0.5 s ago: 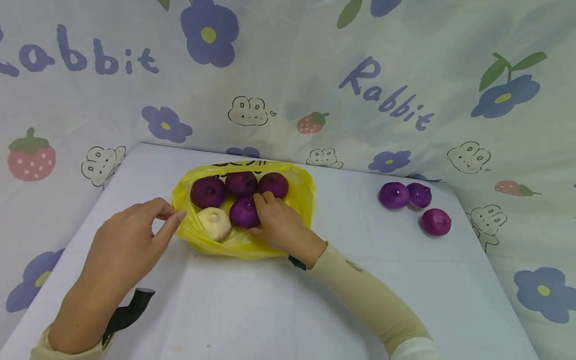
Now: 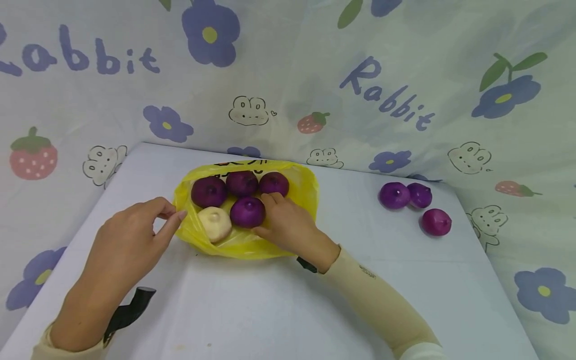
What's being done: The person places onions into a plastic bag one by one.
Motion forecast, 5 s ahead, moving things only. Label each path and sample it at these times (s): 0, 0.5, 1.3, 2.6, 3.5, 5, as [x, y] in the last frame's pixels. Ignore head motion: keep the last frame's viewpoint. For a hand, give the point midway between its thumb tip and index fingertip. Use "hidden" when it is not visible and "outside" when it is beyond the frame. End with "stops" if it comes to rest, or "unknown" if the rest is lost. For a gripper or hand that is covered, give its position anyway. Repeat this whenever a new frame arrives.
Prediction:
right hand: [247, 217] [251, 221] [290, 236] [360, 216] [385, 203] [383, 194]

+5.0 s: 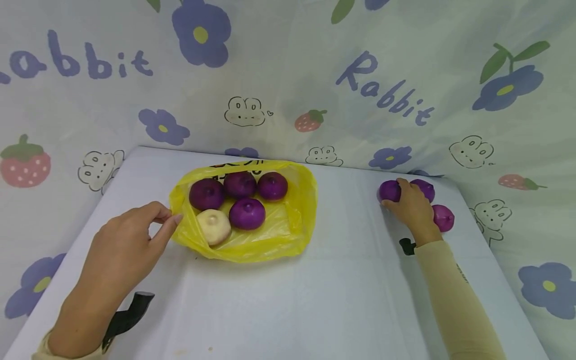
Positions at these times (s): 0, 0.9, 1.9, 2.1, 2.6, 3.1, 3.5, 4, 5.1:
purple onion with white tip: [392, 193] [392, 194] [392, 194] [391, 194] [390, 193] [382, 194] [370, 197] [354, 203] [304, 210]
right hand: [383, 192] [384, 193] [384, 192] [383, 192] [381, 193] [373, 195] [361, 199] [345, 207] [296, 216]

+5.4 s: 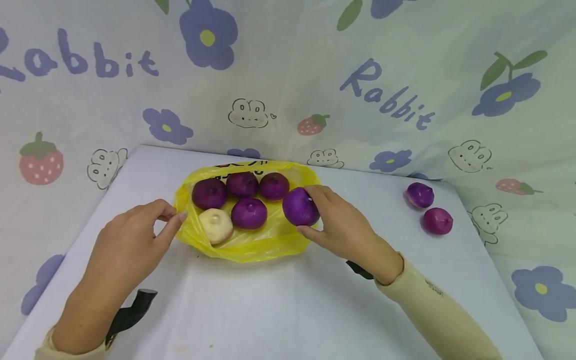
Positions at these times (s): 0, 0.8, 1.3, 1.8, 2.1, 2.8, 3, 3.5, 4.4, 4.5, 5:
purple onion with white tip: [301, 207] [284, 210] stops
right hand: [291, 212] [274, 213] [274, 212] [272, 211] [271, 210] [271, 209] [270, 209] [271, 209] [275, 210] [275, 213] [307, 214]

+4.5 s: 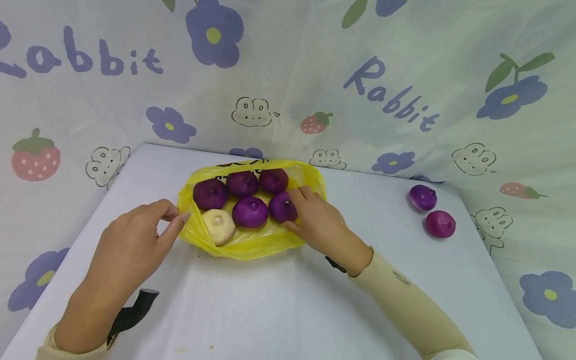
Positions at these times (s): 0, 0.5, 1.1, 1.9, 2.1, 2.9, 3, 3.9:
right hand: [277, 213] [309, 215] [360, 211] [394, 214] [403, 215] [436, 217] [438, 217] [436, 225]

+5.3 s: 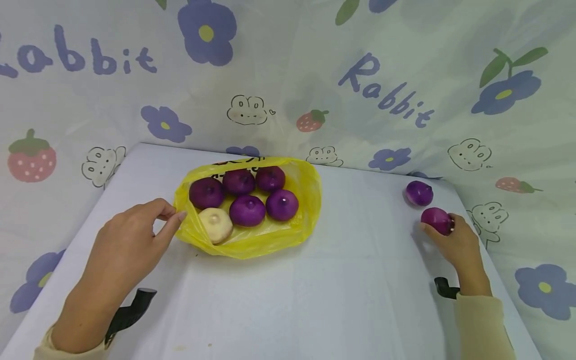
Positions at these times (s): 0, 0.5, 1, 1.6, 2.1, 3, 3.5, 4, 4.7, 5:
magenta onion: [436, 221] [428, 216] [409, 216] [369, 219] [355, 223] [305, 228] [264, 230] [246, 233] [232, 244] [231, 245]
right hand: [432, 221] [421, 215] [401, 216] [361, 222] [346, 228] [293, 231] [255, 233] [236, 236] [223, 248] [221, 249]

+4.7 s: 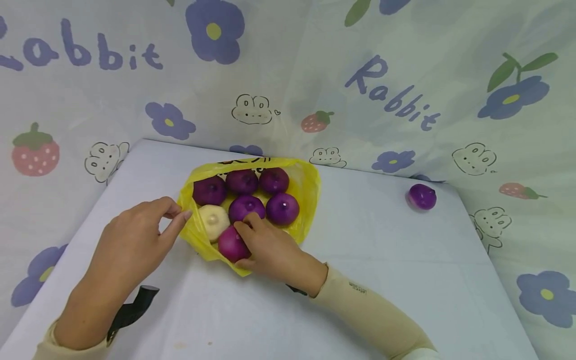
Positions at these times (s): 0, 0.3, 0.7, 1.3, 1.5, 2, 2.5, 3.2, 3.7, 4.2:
right hand: [225, 248] [223, 248] [224, 246] [241, 242] [250, 242] [296, 237] [338, 230] [377, 220] [402, 205] [415, 193]

